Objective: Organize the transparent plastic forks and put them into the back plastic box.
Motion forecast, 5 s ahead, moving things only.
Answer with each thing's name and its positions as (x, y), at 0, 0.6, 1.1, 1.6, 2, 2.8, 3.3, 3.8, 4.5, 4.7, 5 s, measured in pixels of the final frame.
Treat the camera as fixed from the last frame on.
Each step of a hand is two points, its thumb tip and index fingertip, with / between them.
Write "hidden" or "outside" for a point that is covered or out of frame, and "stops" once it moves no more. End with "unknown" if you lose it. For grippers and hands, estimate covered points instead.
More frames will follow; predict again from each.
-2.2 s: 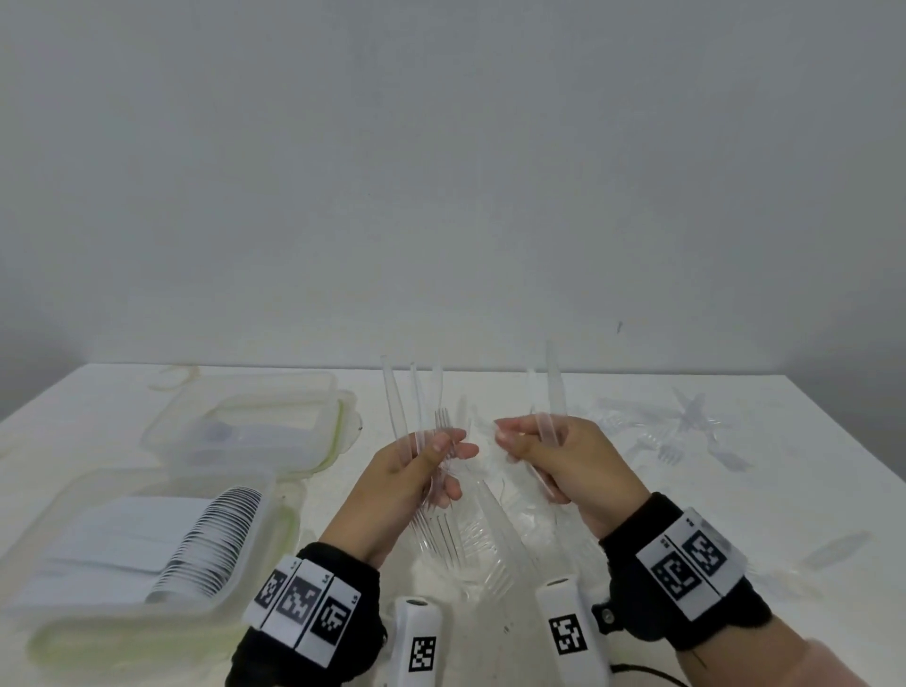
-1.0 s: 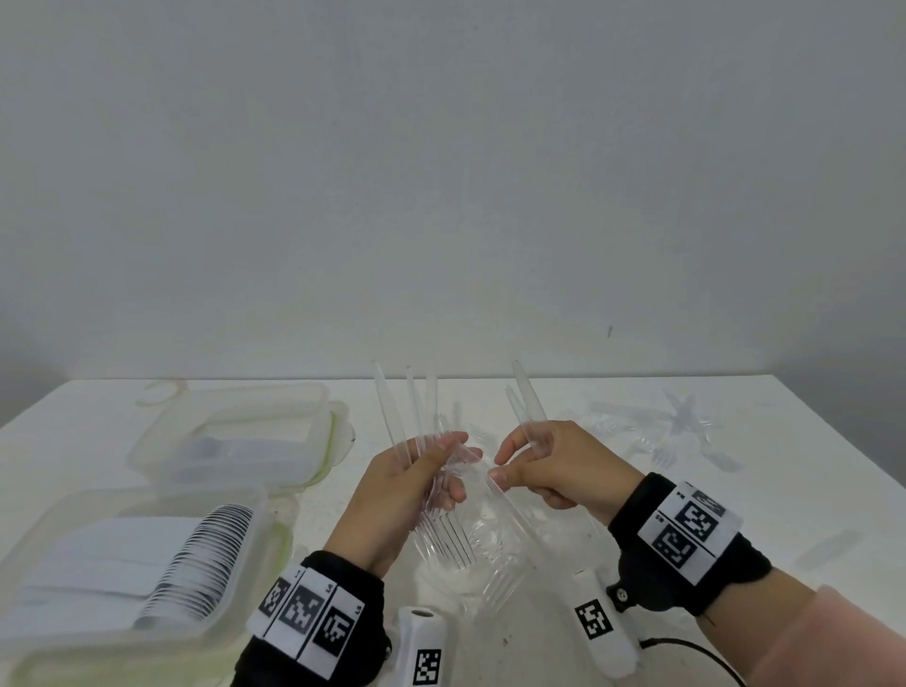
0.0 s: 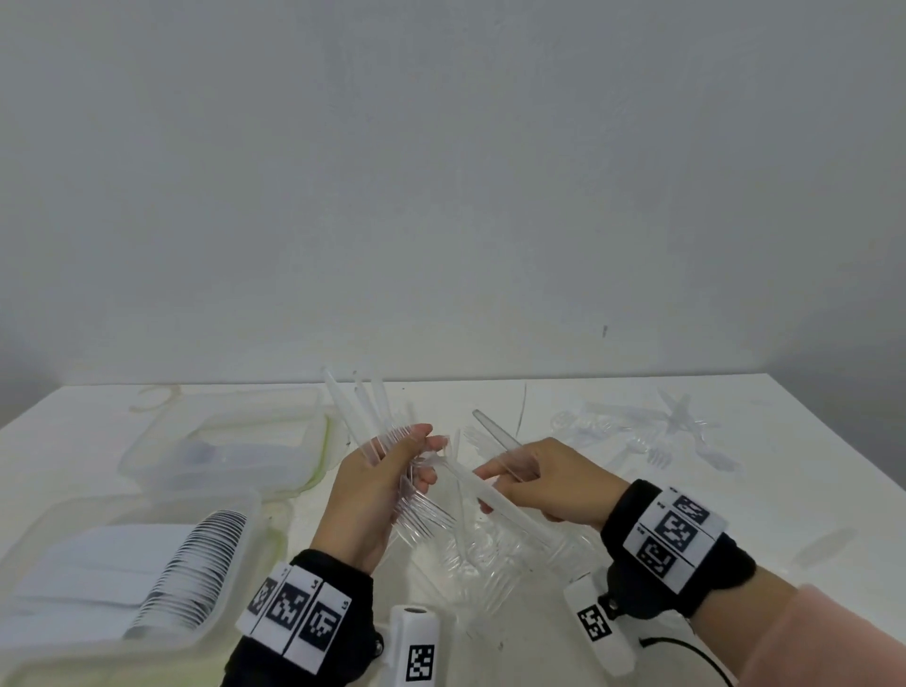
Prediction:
bunch of clear plastic forks: (391, 460) (385, 467) (391, 468) (400, 481) (386, 467) (395, 474) (426, 524) (410, 518) (382, 485) (371, 485) (370, 475)
small bunch of clear plastic forks: (524, 460) (575, 411) (596, 429) (565, 420) (559, 439) (517, 505) (562, 441) (592, 447) (599, 476) (613, 488) (607, 491)
left hand: (426, 427)/(435, 431) (422, 441)/(429, 441) (433, 439)/(443, 441) (434, 458)/(444, 459) (427, 438)/(433, 445) (434, 443)/(443, 457) (472, 497)/(488, 513) (462, 502)/(478, 514) (421, 467)/(430, 443) (409, 459)/(424, 441) (409, 451)/(422, 435)
right hand: (477, 492)/(462, 482) (515, 409)/(516, 417) (541, 399)/(541, 407) (518, 458)/(506, 418) (512, 468)/(500, 448) (465, 532)/(451, 498) (524, 429)/(512, 415) (542, 444)/(557, 467) (549, 468)/(556, 487) (556, 467)/(564, 479) (550, 473)/(552, 482)

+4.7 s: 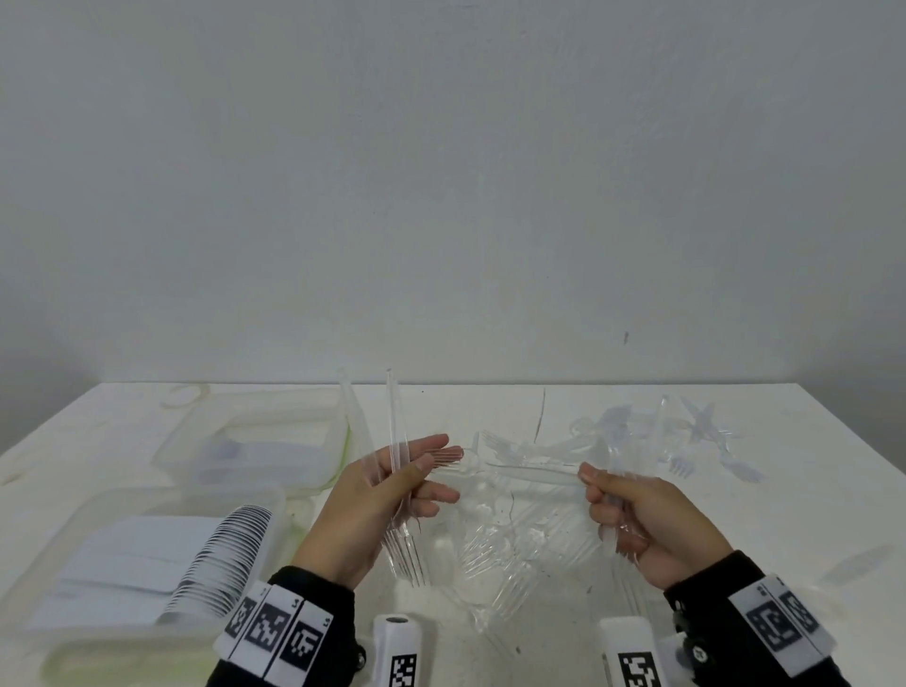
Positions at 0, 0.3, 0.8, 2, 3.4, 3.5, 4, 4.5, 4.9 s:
bunch of clear plastic forks: (392, 484) (391, 475) (381, 480) (408, 499) (439, 505) (441, 508) (449, 510) (422, 512) (400, 504)
small bunch of clear plastic forks: (634, 496) (627, 499) (606, 453) (543, 507) (513, 419) (518, 421) (533, 439) (598, 436) (601, 440)
left hand: (430, 460)/(444, 443) (429, 452)/(442, 437) (405, 443)/(418, 442) (439, 453)/(451, 453) (487, 475)/(497, 484) (493, 481)/(503, 491) (507, 491)/(516, 502) (487, 521)/(495, 517) (459, 534)/(469, 524)
right hand: (576, 473)/(584, 485) (570, 479)/(572, 488) (584, 447)/(586, 484) (502, 519)/(497, 539) (480, 420)/(474, 436) (474, 427)/(472, 444) (483, 455)/(495, 460) (550, 429)/(564, 437) (562, 423)/(555, 469)

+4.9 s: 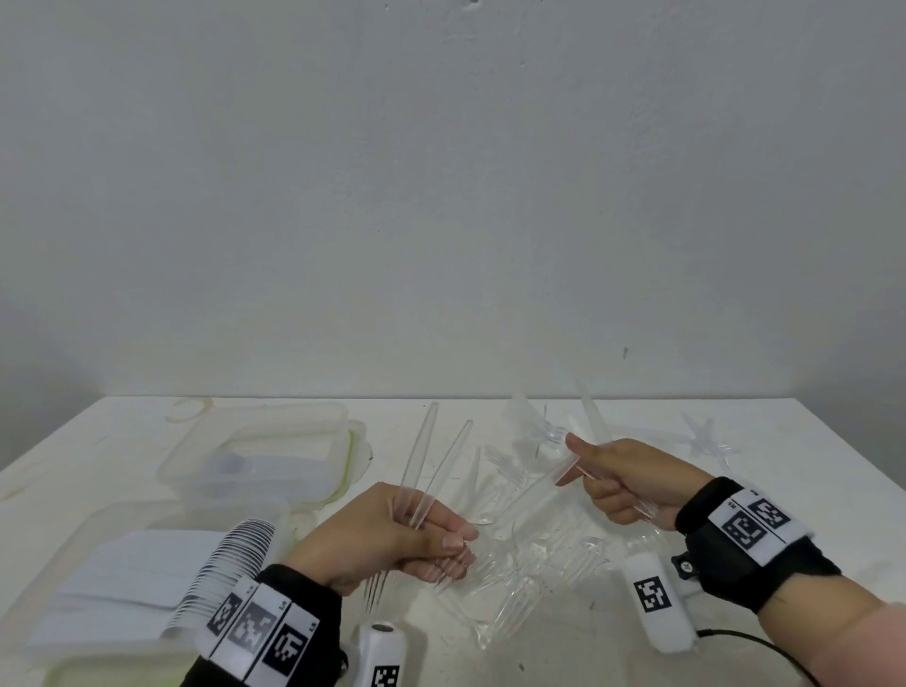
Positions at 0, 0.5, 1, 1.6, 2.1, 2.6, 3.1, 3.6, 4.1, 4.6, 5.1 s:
bunch of clear plastic forks: (403, 517) (384, 499) (369, 492) (394, 481) (401, 481) (442, 529) (377, 484) (381, 493) (384, 492) (403, 491) (411, 498)
small bunch of clear plastic forks: (602, 453) (620, 441) (575, 456) (539, 478) (526, 488) (544, 424) (611, 418) (594, 430) (534, 485) (528, 502) (534, 494)
left hand: (462, 547)/(472, 537) (431, 469)/(438, 491) (406, 453)/(421, 472) (445, 451)/(454, 445) (447, 453)/(460, 450) (510, 522)/(520, 532) (437, 453)/(442, 479) (419, 442)/(428, 452) (430, 463)/(442, 466) (455, 476)/(468, 472) (463, 483)/(482, 482)
right hand: (563, 437)/(557, 483) (576, 431)/(567, 450) (547, 461)/(539, 479) (497, 494)/(504, 520) (506, 504)/(506, 521) (499, 431)/(511, 451) (571, 407)/(595, 433) (553, 437)/(563, 454) (518, 500)/(530, 520) (497, 498)/(511, 526) (494, 502)/(495, 530)

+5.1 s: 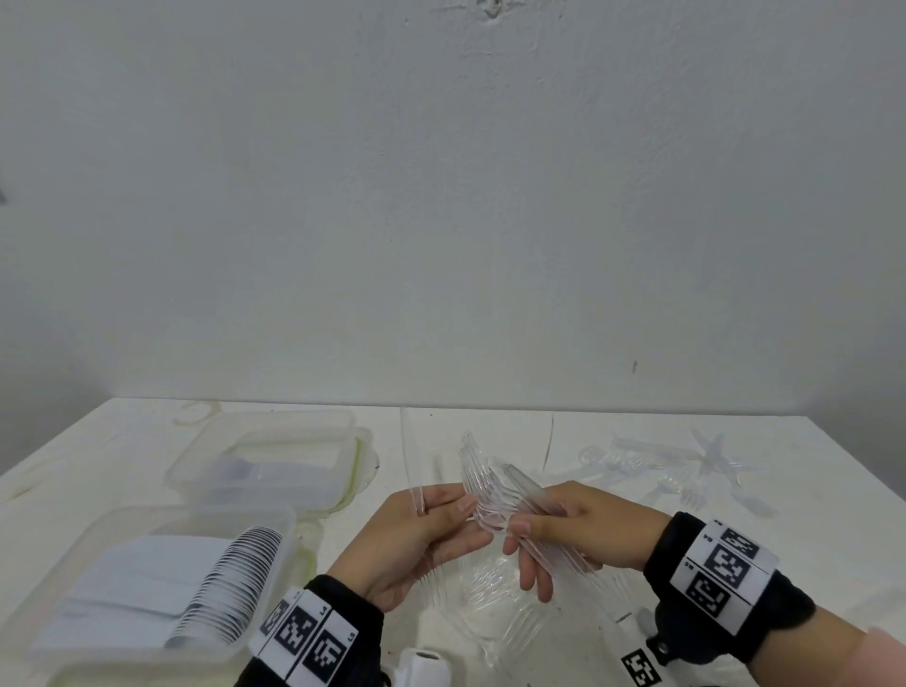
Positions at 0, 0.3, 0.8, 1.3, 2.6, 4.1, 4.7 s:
bunch of clear plastic forks: (420, 510) (423, 510) (408, 505) (415, 502) (483, 517) (510, 501) (504, 528)
small bunch of clear plastic forks: (545, 510) (550, 511) (545, 536) (549, 531) (565, 429) (560, 506) (547, 525)
left hand: (474, 496)/(492, 496) (481, 490)/(495, 494) (470, 482)/(485, 490) (482, 477)/(491, 495) (541, 522)/(548, 549) (472, 471)/(478, 475) (480, 472)/(501, 472)
right hand: (505, 517)/(505, 546) (504, 508)/(503, 543) (511, 535)/(520, 565) (520, 531)/(536, 559) (523, 416)/(514, 436) (503, 508)/(490, 538) (493, 536)/(485, 567)

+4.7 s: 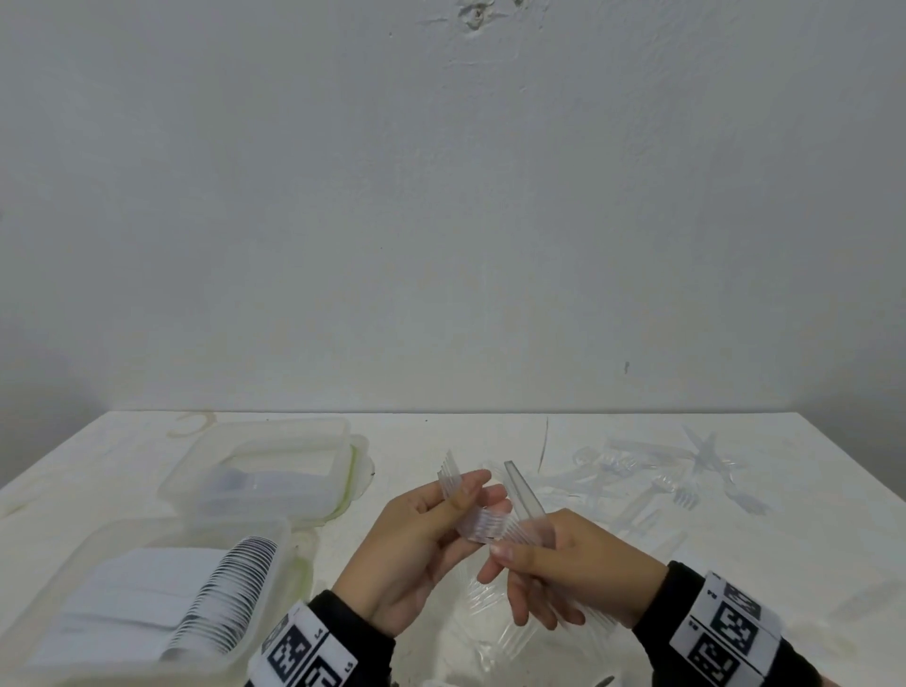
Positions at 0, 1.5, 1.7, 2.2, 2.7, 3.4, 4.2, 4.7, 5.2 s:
bunch of clear plastic forks: (495, 531) (484, 531) (489, 513) (489, 521) (461, 529) (473, 555) (499, 555) (450, 551) (455, 550)
small bunch of clear plastic forks: (538, 527) (526, 545) (535, 517) (535, 540) (563, 467) (577, 455) (555, 461) (591, 475) (595, 487)
left hand: (470, 477)/(492, 475) (417, 439)/(451, 460) (436, 451)/(479, 468) (446, 461)/(472, 466) (412, 443)/(431, 463) (447, 480)/(465, 501) (466, 482)/(487, 500) (422, 481)/(441, 500) (418, 476)/(437, 487)
right hand: (485, 539)/(477, 571) (482, 563)/(472, 567) (487, 542)/(485, 557) (485, 556)/(476, 556) (534, 462)/(527, 502) (568, 426)/(554, 419) (559, 440)/(534, 431) (578, 441)/(546, 462) (553, 482)/(534, 486)

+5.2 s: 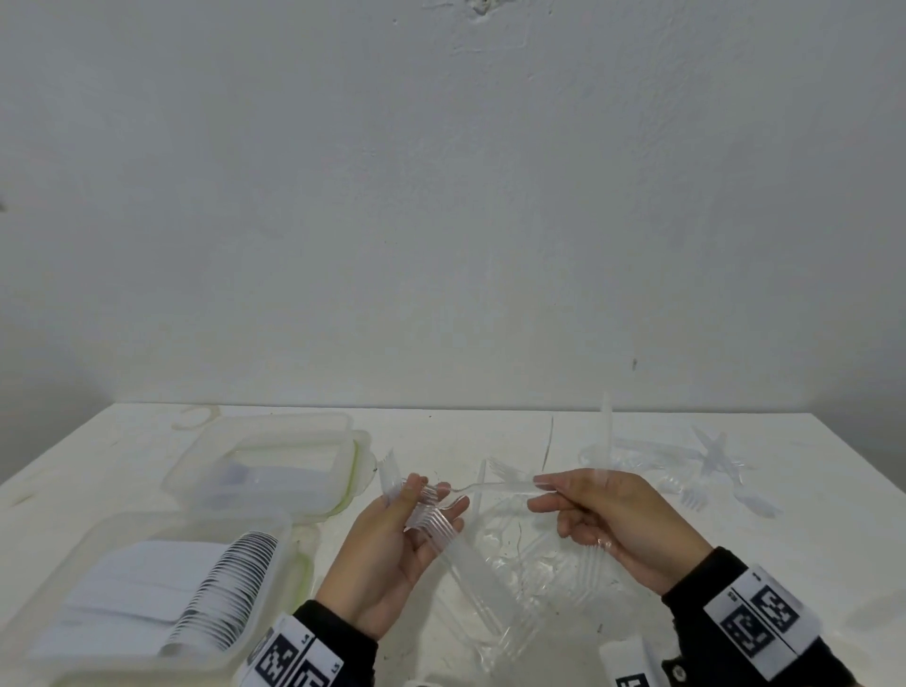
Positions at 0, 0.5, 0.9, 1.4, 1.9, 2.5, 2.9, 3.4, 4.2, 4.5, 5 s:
bunch of clear plastic forks: (456, 550) (460, 540) (462, 546) (488, 545) (461, 531) (465, 518) (444, 497) (358, 438) (263, 419) (269, 429) (275, 440)
small bunch of clear plastic forks: (600, 489) (561, 497) (574, 468) (516, 495) (518, 502) hidden hidden hidden hidden hidden hidden
left hand: (419, 474)/(438, 486) (411, 468)/(436, 477) (410, 475)/(431, 484) (446, 484)/(477, 484) (406, 468)/(432, 472) (409, 460)/(435, 462) (370, 428)/(394, 454) (333, 402)/(313, 401) (218, 426)/(226, 412) (231, 438)/(250, 421) (235, 438)/(256, 427)
right hand: (557, 483)/(537, 486) (523, 526)/(497, 517) (566, 451)/(529, 449) (513, 479)/(497, 479) (548, 474)/(513, 459) (486, 561)/(455, 484) (466, 534)/(439, 470) (410, 463)/(378, 424) (299, 423)/(285, 404) (296, 427)/(281, 411) (302, 438)/(290, 415)

